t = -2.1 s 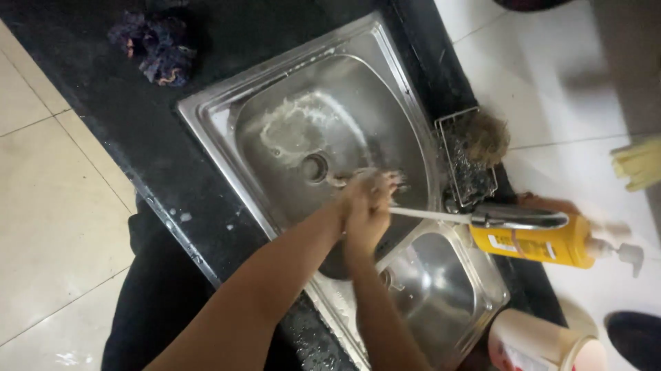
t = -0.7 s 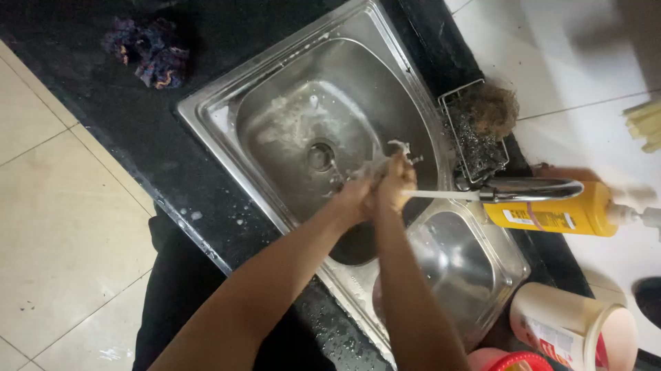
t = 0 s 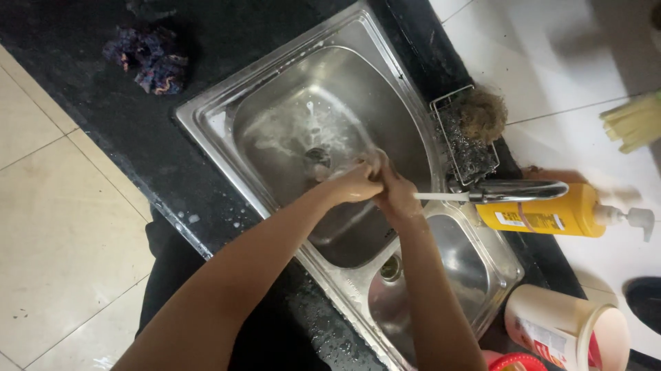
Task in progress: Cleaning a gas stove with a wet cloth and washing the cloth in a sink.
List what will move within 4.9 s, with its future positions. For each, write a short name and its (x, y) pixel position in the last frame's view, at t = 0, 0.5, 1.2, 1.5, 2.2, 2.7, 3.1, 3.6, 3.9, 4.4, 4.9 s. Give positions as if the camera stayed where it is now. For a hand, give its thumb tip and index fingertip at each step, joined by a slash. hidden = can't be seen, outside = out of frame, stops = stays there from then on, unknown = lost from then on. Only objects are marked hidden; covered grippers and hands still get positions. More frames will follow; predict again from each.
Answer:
brown wet cloth: (372, 171) (376, 179) (372, 177) (370, 172) (342, 176) (340, 181) (342, 176) (349, 166) (350, 173) (332, 164) (358, 168)
left hand: (372, 186)/(372, 172) (379, 162)/(375, 161) (357, 152)/(367, 162) (357, 159)/(353, 162) (377, 150)/(381, 164) (388, 154)/(388, 172) (373, 174)/(383, 180) (388, 167)/(397, 168) (390, 178)/(398, 184) (382, 172)/(391, 177) (356, 142)/(386, 170)
right hand: (393, 163)/(373, 165) (399, 173)/(398, 173) (413, 165)/(406, 164) (411, 156)/(411, 157) (405, 149)/(398, 158) (403, 156)/(393, 164) (392, 159)/(383, 164) (403, 159)/(396, 166) (367, 174)/(381, 165) (383, 167)/(387, 164) (371, 176)/(385, 166)

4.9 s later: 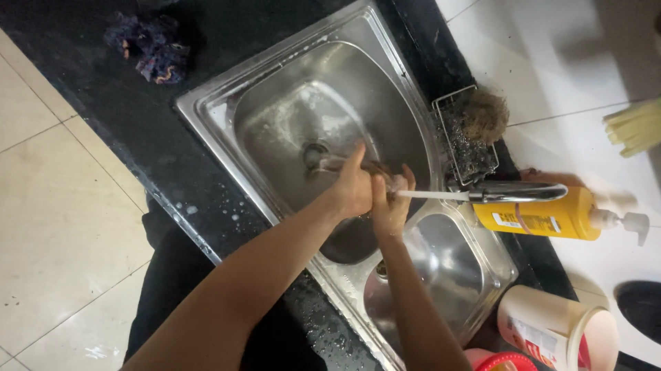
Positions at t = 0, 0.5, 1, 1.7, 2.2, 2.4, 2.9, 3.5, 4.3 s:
brown wet cloth: (364, 171) (351, 172) (352, 172) (355, 209) (365, 176) (358, 176) (376, 173) (351, 186) (346, 173)
left hand: (362, 144)/(391, 174) (381, 170)/(393, 171) (383, 170)/(394, 173) (374, 160)/(385, 161) (385, 175)/(398, 181) (390, 178)/(399, 178) (397, 203)/(399, 209) (382, 173)/(384, 172) (383, 178)/(394, 182)
right hand: (376, 179)/(390, 170) (382, 166)/(395, 156) (388, 173)/(389, 179) (343, 205)/(375, 197) (391, 169)/(403, 170) (375, 174)/(384, 180) (424, 173)/(390, 180) (362, 192)/(375, 194) (388, 170)/(393, 166)

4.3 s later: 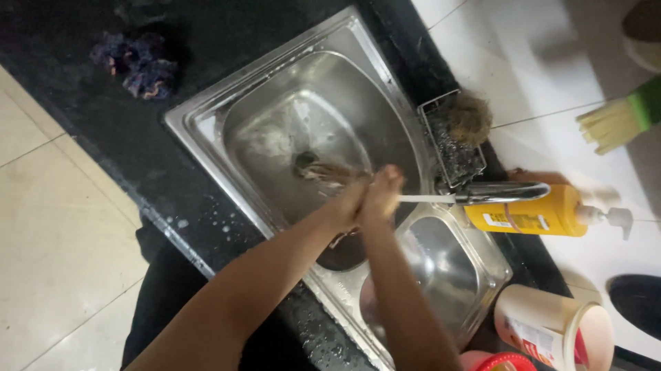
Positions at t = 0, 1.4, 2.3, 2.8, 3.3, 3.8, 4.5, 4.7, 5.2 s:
brown wet cloth: (339, 175) (354, 181) (371, 181) (368, 184) (356, 187) (365, 192) (353, 190) (354, 189) (336, 177)
left hand: (376, 179)/(387, 181) (363, 174)/(365, 177) (362, 182)/(361, 186) (350, 168)/(353, 176) (367, 176)/(370, 191) (364, 185)/(370, 194) (374, 170)/(409, 192) (403, 187)/(408, 190) (382, 173)/(388, 184)
right hand: (379, 170)/(384, 166) (385, 179)/(384, 178) (407, 167)/(388, 170) (392, 176)/(383, 184) (385, 178)/(374, 186) (388, 184)/(377, 187) (352, 205)/(369, 196) (399, 170)/(406, 179) (377, 191)/(376, 176)

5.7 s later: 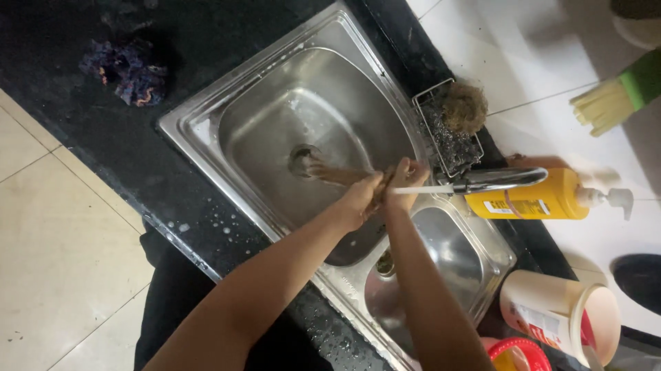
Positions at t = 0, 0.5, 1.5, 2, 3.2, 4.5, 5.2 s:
brown wet cloth: (349, 177) (345, 193) (345, 181) (347, 173) (343, 186) (360, 178) (343, 173)
left hand: (378, 171)/(389, 182) (366, 149)/(395, 174) (372, 171)/(377, 190) (359, 164)/(368, 174) (327, 168)/(347, 183) (350, 141)/(382, 171) (377, 183)/(385, 187)
right hand: (399, 161)/(402, 161) (337, 201)/(362, 175) (382, 176)/(386, 170) (343, 191)/(349, 181) (376, 172)/(363, 164) (368, 180)/(379, 175) (379, 175)/(380, 174)

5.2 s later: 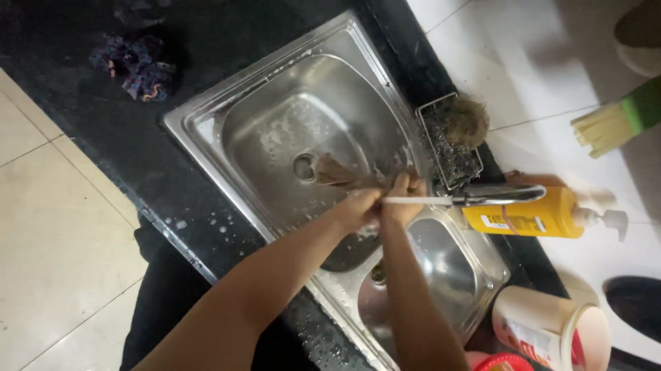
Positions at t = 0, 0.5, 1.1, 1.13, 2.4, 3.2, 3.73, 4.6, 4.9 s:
brown wet cloth: (349, 177) (352, 181) (370, 176) (367, 174) (379, 189) (365, 194) (359, 209) (354, 187) (380, 182)
left hand: (382, 189)/(389, 194) (383, 186)/(384, 180) (358, 161)/(377, 179) (360, 161)/(374, 178) (407, 216)/(406, 217) (374, 199)/(372, 201) (368, 178)/(377, 185) (348, 179)/(346, 189) (349, 179)/(351, 210)
right hand: (385, 181)/(386, 180) (379, 193)/(393, 167) (367, 205)/(361, 189) (369, 209)/(361, 193) (370, 209)/(367, 185) (386, 180)/(377, 182) (352, 199)/(364, 196) (384, 174)/(389, 184) (413, 167)/(401, 170)

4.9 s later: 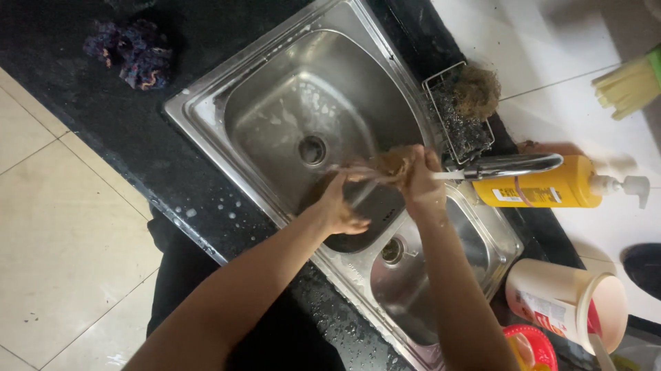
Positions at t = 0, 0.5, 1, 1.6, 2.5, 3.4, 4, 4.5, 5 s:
brown wet cloth: (380, 168) (344, 148) (367, 164) (357, 169) (361, 176) (376, 192) (377, 177) (369, 200) (384, 198)
left hand: (348, 166)/(352, 197) (386, 153)/(401, 159) (391, 159)/(401, 168) (357, 138)/(378, 160) (364, 152)/(381, 163) (350, 154)/(357, 161) (345, 168)/(355, 197) (364, 159)/(370, 176) (386, 187)/(406, 190)
right hand: (414, 150)/(402, 153) (378, 154)/(405, 147) (387, 162)/(397, 160) (358, 183)/(369, 181) (371, 185)/(367, 156) (397, 221)/(401, 197) (407, 189)/(398, 167) (392, 229)/(388, 220) (407, 192)/(374, 159)

